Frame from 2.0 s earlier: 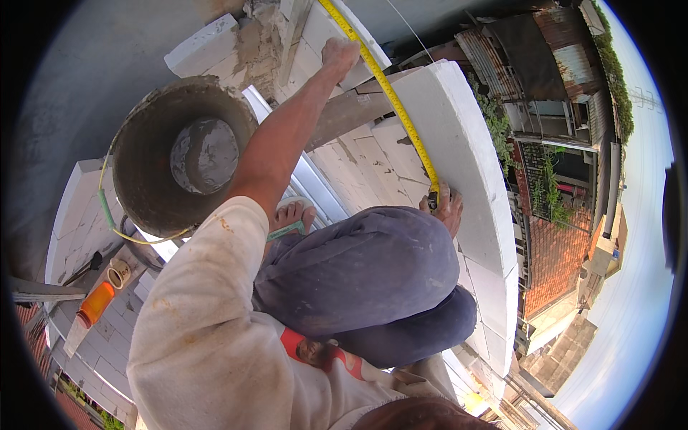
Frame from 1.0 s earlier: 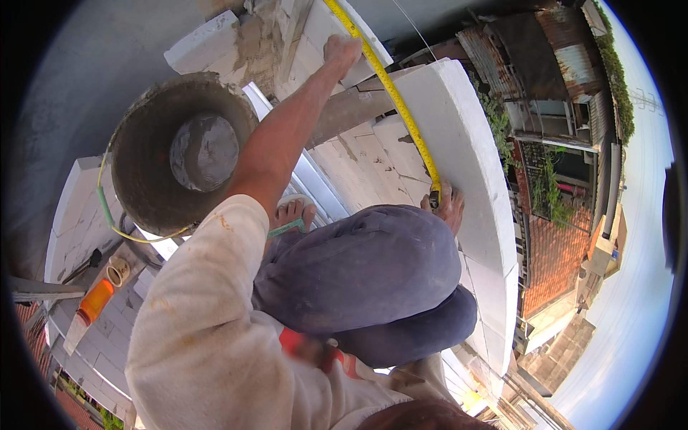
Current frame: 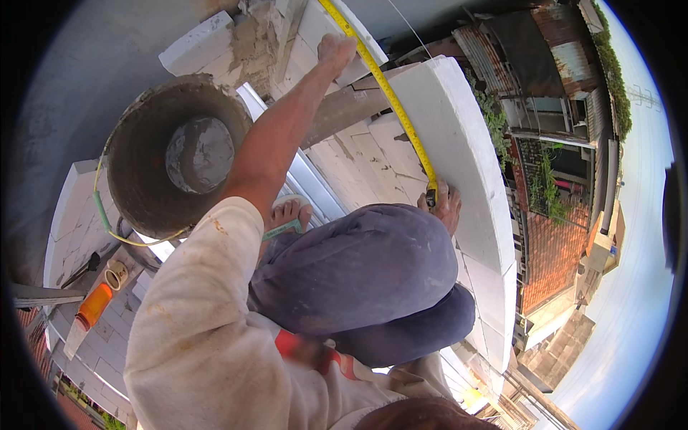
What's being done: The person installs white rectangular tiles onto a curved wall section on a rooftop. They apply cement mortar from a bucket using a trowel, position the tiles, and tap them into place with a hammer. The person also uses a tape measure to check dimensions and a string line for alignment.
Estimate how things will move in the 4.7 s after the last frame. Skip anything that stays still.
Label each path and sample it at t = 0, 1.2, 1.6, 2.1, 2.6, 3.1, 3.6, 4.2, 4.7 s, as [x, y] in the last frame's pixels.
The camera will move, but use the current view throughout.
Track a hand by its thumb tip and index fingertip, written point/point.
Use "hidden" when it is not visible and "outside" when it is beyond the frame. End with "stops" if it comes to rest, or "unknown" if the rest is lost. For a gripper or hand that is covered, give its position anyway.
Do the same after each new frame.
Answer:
yellow tape measure: [431, 196] [427, 201] [388, 220] [364, 263] [360, 319] [359, 319] [359, 319] hidden hidden
claw hammer with wooden handle: hidden hidden hidden [395, 339] [395, 339] [395, 339] [398, 340] [510, 274] [518, 269]
left hand: [353, 41]/[347, 46] [357, 44]/[349, 49] [352, 83]/[355, 89] [365, 233]/[356, 234] [421, 188]/[397, 223] [468, 189]/[504, 184] [464, 182]/[494, 176] [466, 183]/[496, 177] [474, 186]/[500, 179]
right hand: [426, 198]/[442, 177] [418, 209]/[432, 189] [380, 252]/[394, 223] [359, 271]/[380, 251] [354, 316]/[381, 319] [361, 334]/[371, 342] [385, 335]/[376, 333] [494, 273]/[484, 273] [503, 270]/[489, 268]

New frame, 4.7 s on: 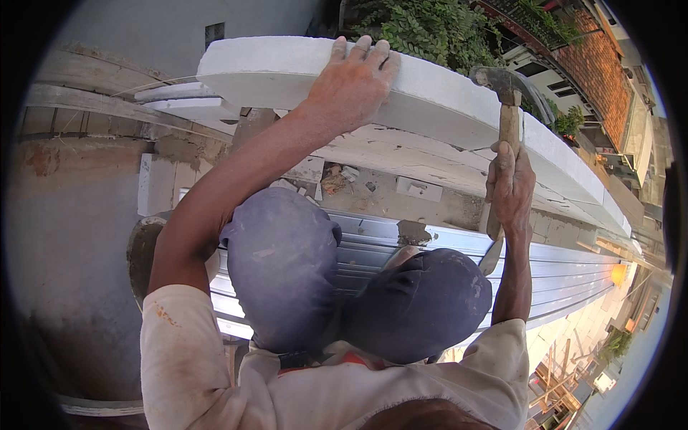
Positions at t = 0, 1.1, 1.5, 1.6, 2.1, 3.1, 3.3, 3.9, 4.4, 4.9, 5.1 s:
claw hammer with wooden handle: [509, 127] [183, 72] [182, 71] [172, 72] outside [540, 135] [542, 139] [533, 140] [543, 145] [534, 242] [521, 282]
left hand: [376, 87]/[390, 52] [400, 89]/[400, 59] [406, 88]/[404, 60] [408, 90]/[406, 61] [390, 81]/[394, 53] [373, 92]/[385, 46] [370, 90]/[383, 46] [371, 90]/[383, 48] [372, 92]/[384, 47] [380, 96]/[382, 52] [378, 95]/[383, 54]
right hand: [499, 141]/[492, 150] [174, 71]/[187, 44] [173, 66]/[190, 45] [171, 68]/[186, 46] outside [519, 153]/[533, 128] [524, 155]/[537, 132] [526, 164]/[541, 141] [527, 165]/[542, 143] [533, 245]/[538, 237] [521, 279]/[520, 276]

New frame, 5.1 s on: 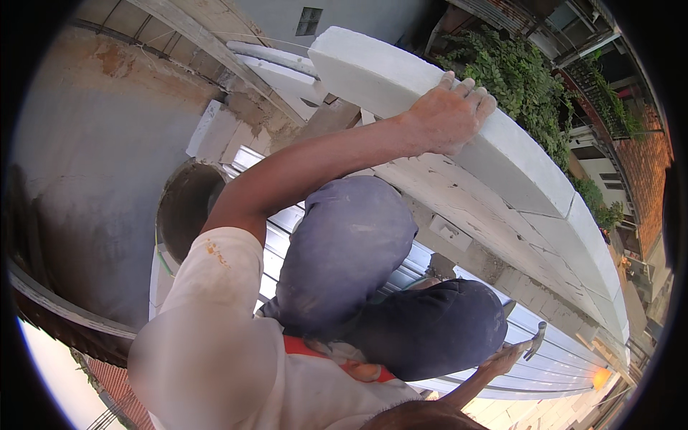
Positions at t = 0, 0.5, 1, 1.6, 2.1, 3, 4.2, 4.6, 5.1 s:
claw hammer with wooden handle: [518, 349] [492, 370] [512, 346] [407, 201] [387, 171] [493, 314] [492, 347] stops
pointed masonry trowel: [507, 309] [507, 309] [507, 309] [507, 309] [507, 309] hidden [493, 327] [503, 336] outside
left hand: [466, 133]/[483, 99] [443, 93]/[451, 64] [318, 114]/[311, 106] [329, 89]/[331, 65] [321, 88]/[326, 67] [327, 84]/[317, 64] [380, 203]/[397, 171] [328, 259]/[298, 198] [164, 409]/[183, 381]
right hand: [519, 347]/[518, 345] [493, 364]/[487, 361] [504, 331]/[501, 334] [411, 210]/[420, 192] [389, 182]/[393, 161] [485, 302]/[486, 305] [470, 343]/[471, 343] [480, 379]/[478, 378] outside

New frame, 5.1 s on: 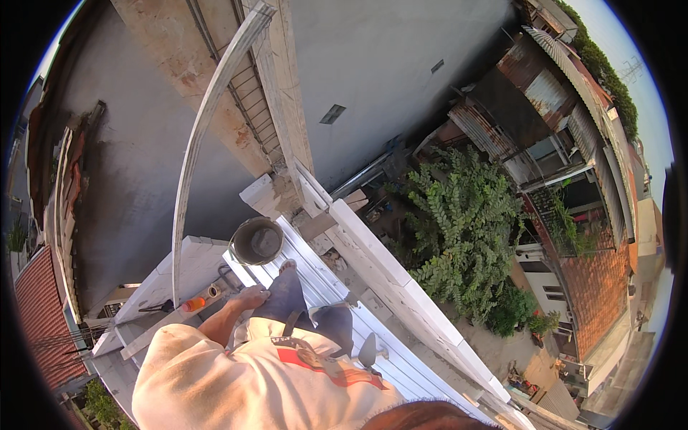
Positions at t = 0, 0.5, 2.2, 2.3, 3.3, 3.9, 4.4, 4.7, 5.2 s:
pointed masonry trowel: [368, 352] [362, 330] [361, 315] [360, 314] [367, 304] [311, 239] [275, 221] [277, 221] [284, 242]
mortar bucket with yellow handle: [257, 241] [257, 241] [257, 241] [257, 241] [257, 241] [257, 241] [257, 241] [270, 231] [280, 229]
left hand: [270, 293]/[267, 291] [238, 262]/[236, 263] [239, 273]/[238, 277] [237, 274]/[237, 278] [249, 291]/[245, 291] [229, 269]/[229, 274] [224, 244]/[234, 248] [245, 212]/[251, 220] [275, 202]/[275, 212]
right hand: [363, 361]/[364, 360] [356, 355]/[356, 355] [350, 337]/[352, 338] [349, 336]/[351, 337] [364, 328]/[367, 331] [313, 253]/[326, 256] [291, 231]/[294, 226] [295, 226]/[293, 221] [301, 246]/[301, 242]

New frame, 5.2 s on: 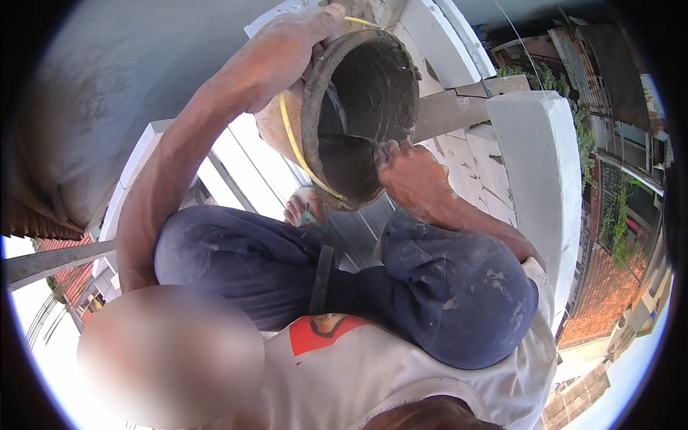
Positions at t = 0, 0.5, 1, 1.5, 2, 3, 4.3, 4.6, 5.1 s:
pointed masonry trowel: [346, 154] [343, 150] [477, 56] [475, 55] [376, 101] [345, 153] [468, 22] [377, 105] [340, 154]
mortar bucket with yellow handle: [346, 118] [335, 100] [343, 95] [335, 101] [337, 108] [340, 106] [334, 103] [337, 105] [336, 115]
left hand: [341, 11]/[333, 53] [276, 2]/[289, 37] [266, 1]/[288, 32] [280, 2]/[296, 37] [296, 8]/[307, 41] [285, 6]/[301, 45] [282, 6]/[300, 41] [297, 5]/[309, 26] [306, 21]/[314, 37]
right hand: [391, 170]/[392, 157] [385, 175]/[393, 170] [477, 113]/[479, 112] [472, 112]/[485, 98] [407, 134]/[406, 112] [393, 172]/[394, 173] [465, 68]/[474, 65] [419, 143]/[425, 124] [384, 176]/[380, 162]

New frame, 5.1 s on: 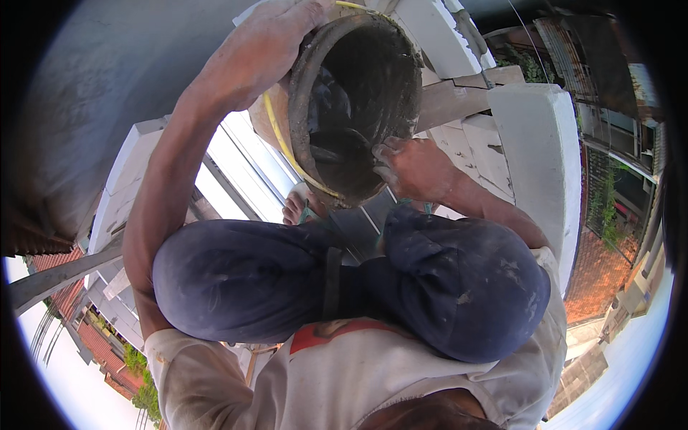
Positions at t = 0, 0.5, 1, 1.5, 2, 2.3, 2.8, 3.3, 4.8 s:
pointed masonry trowel: [344, 148] [383, 115] outside [430, 74] [350, 144] [350, 146] [420, 73] outside [364, 128]
mortar bucket with yellow handle: [346, 107] [349, 94] [354, 92] [349, 93] [358, 103] [358, 97] [347, 90] [345, 92] [345, 96]
left hand: [321, 5]/[323, 25] outside/[304, 21] outside/[307, 23] outside/[315, 17] outside/[335, 26] outside/[332, 19] outside/[303, 24] stops
right hand: [390, 169]/[385, 155] [435, 161]/[433, 169] [468, 38]/[470, 35] [448, 129]/[461, 112] [396, 164]/[394, 149] [389, 169]/[394, 159] [445, 123]/[443, 131] outside [406, 171]/[408, 166]

